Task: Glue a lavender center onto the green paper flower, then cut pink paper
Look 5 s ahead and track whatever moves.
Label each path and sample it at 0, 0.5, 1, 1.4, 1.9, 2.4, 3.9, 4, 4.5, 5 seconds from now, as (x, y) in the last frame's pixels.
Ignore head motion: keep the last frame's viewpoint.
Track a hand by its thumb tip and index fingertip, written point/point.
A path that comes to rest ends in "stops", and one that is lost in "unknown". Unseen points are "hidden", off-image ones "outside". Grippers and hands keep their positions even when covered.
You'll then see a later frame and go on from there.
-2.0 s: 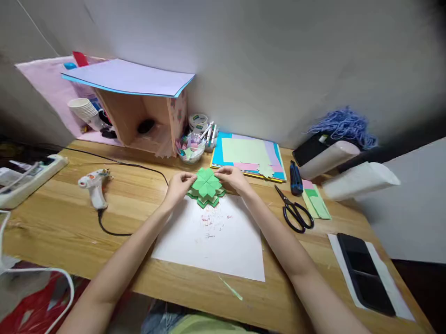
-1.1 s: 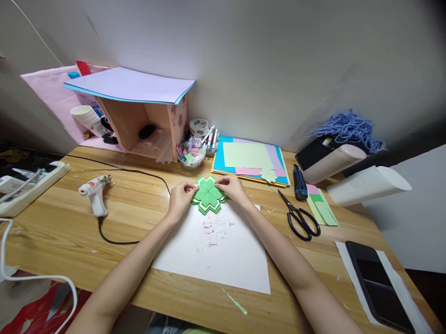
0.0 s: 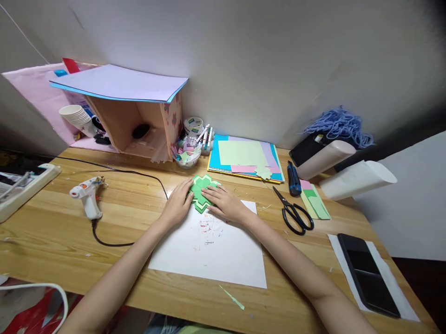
layered green paper flower: (203, 193) (202, 194) (205, 190) (214, 170) (217, 163) (218, 163) (227, 163) stops
left hand: (193, 194)/(197, 181) (198, 187)/(189, 180) (205, 189)/(198, 180) (211, 167)/(207, 160) (220, 165)/(215, 156) (222, 166)/(216, 156) (203, 157)/(201, 161) (199, 151)/(200, 156) (209, 160)/(207, 162) (198, 152)/(196, 148)
right hand: (208, 209)/(200, 195) (210, 202)/(201, 196) (215, 186)/(215, 174) (224, 168)/(221, 166) (227, 164)/(225, 164) (229, 165)/(225, 159) (237, 163)/(237, 166) stops

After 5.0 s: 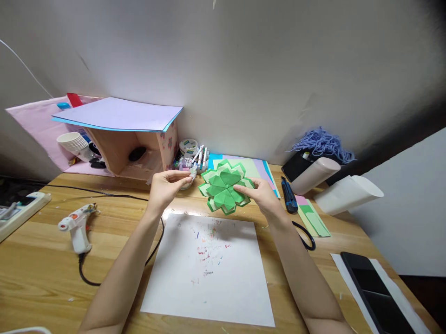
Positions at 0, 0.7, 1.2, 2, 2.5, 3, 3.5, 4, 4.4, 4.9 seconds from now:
layered green paper flower: (226, 186) (225, 190) (228, 185) (227, 185) (224, 187) (220, 195) (212, 211) (209, 214) (207, 212) (207, 216)
small pale green paper flower: hidden hidden hidden hidden hidden hidden hidden (259, 193) (256, 194) (208, 215)
left hand: (194, 177)/(192, 172) (206, 188)/(205, 192) (164, 167)/(163, 164) (180, 177)/(183, 167) (208, 179)/(207, 170) (218, 195)/(217, 190) (211, 208)/(209, 205) (202, 209)/(203, 213) (200, 209)/(203, 210) (200, 210)/(204, 214)
right hand: (234, 186)/(234, 187) (233, 189)/(233, 190) (236, 185)/(238, 188) (235, 184)/(237, 186) (232, 187)/(231, 185) (228, 194)/(226, 190) (239, 187)/(239, 189) (260, 190)/(260, 186) (257, 188)/(261, 186) (210, 208)/(214, 202)

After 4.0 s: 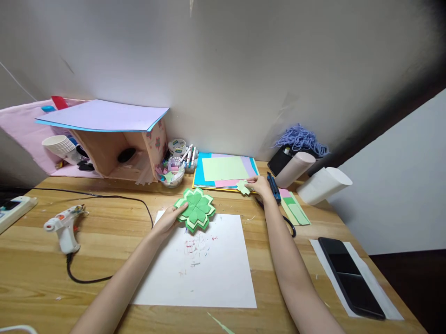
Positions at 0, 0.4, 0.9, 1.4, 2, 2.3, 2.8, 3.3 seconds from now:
layered green paper flower: (196, 209) (194, 207) (194, 211) (193, 212) (193, 211) (194, 210) (193, 212) (187, 213)
small pale green paper flower: (243, 187) (239, 188) (194, 209) (194, 209) (194, 208) (195, 209) (194, 211) (188, 212)
left hand: (189, 205)/(191, 209) (187, 204)/(190, 206) (187, 206)/(192, 209) (190, 211)/(192, 204) (190, 209)/(191, 204) (189, 210)/(191, 205) (190, 212)/(191, 207) (182, 211)/(185, 208)
right hand: (246, 186)/(246, 182) (242, 183)/(246, 181) (197, 203)/(201, 198) (197, 202)/(200, 198) (197, 200)/(200, 196) (199, 205)/(201, 195) (197, 207)/(198, 202) (191, 208)/(199, 206)

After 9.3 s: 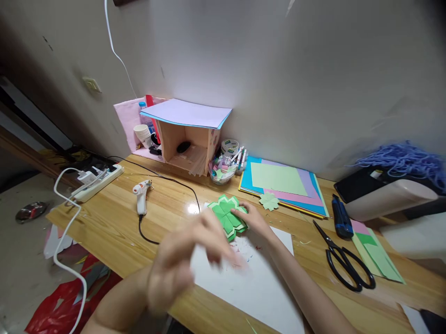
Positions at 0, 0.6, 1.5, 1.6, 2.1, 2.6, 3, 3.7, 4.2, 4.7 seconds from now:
layered green paper flower: (227, 216) (224, 219) (228, 219) (229, 219) (232, 224) (215, 200) (208, 198) stops
white hot glue gun: (142, 195) (140, 196) (275, 233) (274, 229) (273, 224) (263, 220) (231, 208) stops
left hand: (177, 232)/(193, 229) (146, 206)/(143, 206) (222, 216)/(215, 202) (223, 216)/(216, 202) (229, 224)/(222, 205) (213, 194)/(210, 194) (205, 193)/(203, 197) stops
right hand: (233, 209)/(233, 206) (160, 216)/(163, 210) (268, 239)/(257, 245) (266, 237)/(255, 244) (264, 233)/(256, 239) (256, 230)/(249, 245) (229, 217)/(227, 221) (230, 219)/(234, 228) (230, 221)/(230, 227) (231, 222)/(228, 222)

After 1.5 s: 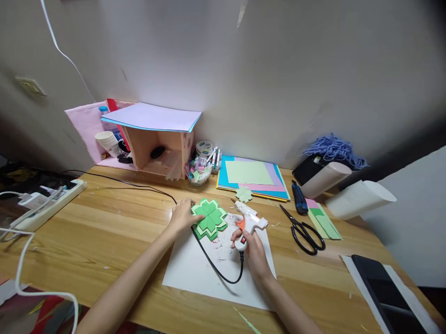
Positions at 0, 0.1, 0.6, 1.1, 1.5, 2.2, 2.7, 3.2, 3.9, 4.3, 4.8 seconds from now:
layered green paper flower: (209, 219) (210, 219) (213, 222) (194, 202) (188, 202) stops
white hot glue gun: (248, 223) (247, 219) (246, 215) (237, 214) (210, 208) (211, 209) (211, 209) (212, 208) stops
left hand: (203, 217)/(196, 205) (204, 217)/(196, 204) (210, 223)/(202, 206) (192, 197)/(189, 198) (184, 197)/(182, 201) stops
right hand: (245, 230)/(236, 238) (243, 228)/(235, 236) (241, 225)/(235, 232) (234, 223)/(229, 239) (209, 217)/(207, 221) (210, 218)/(215, 226) (210, 220)/(211, 226) (211, 221)/(208, 222) (211, 219)/(218, 230) (213, 217)/(217, 225) (212, 217)/(212, 221)

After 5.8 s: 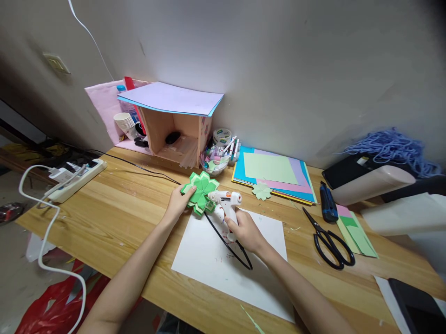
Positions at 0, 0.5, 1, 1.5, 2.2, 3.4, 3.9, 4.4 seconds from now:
layered green paper flower: (200, 192) (173, 185) (62, 194) (160, 184) (238, 197) stops
small pale green paper flower: (262, 191) (262, 191) (262, 191) (262, 191) (258, 191) (239, 202) stops
white hot glue gun: (226, 203) (226, 204) (130, 189) (121, 189) stops
left hand: (197, 188)/(195, 190) (166, 182)/(166, 184) (44, 199)/(46, 195) (142, 179)/(151, 178) (231, 188)/(232, 188) (232, 193)/(234, 195) (234, 197)/(233, 196) (236, 201)/(234, 194)
right hand: (225, 216)/(227, 223) (224, 214)/(226, 226) (106, 208)/(106, 198) (177, 213)/(173, 206) (265, 187)/(267, 185) (243, 197)/(245, 196) (243, 196)/(244, 195) (245, 193)/(247, 187)

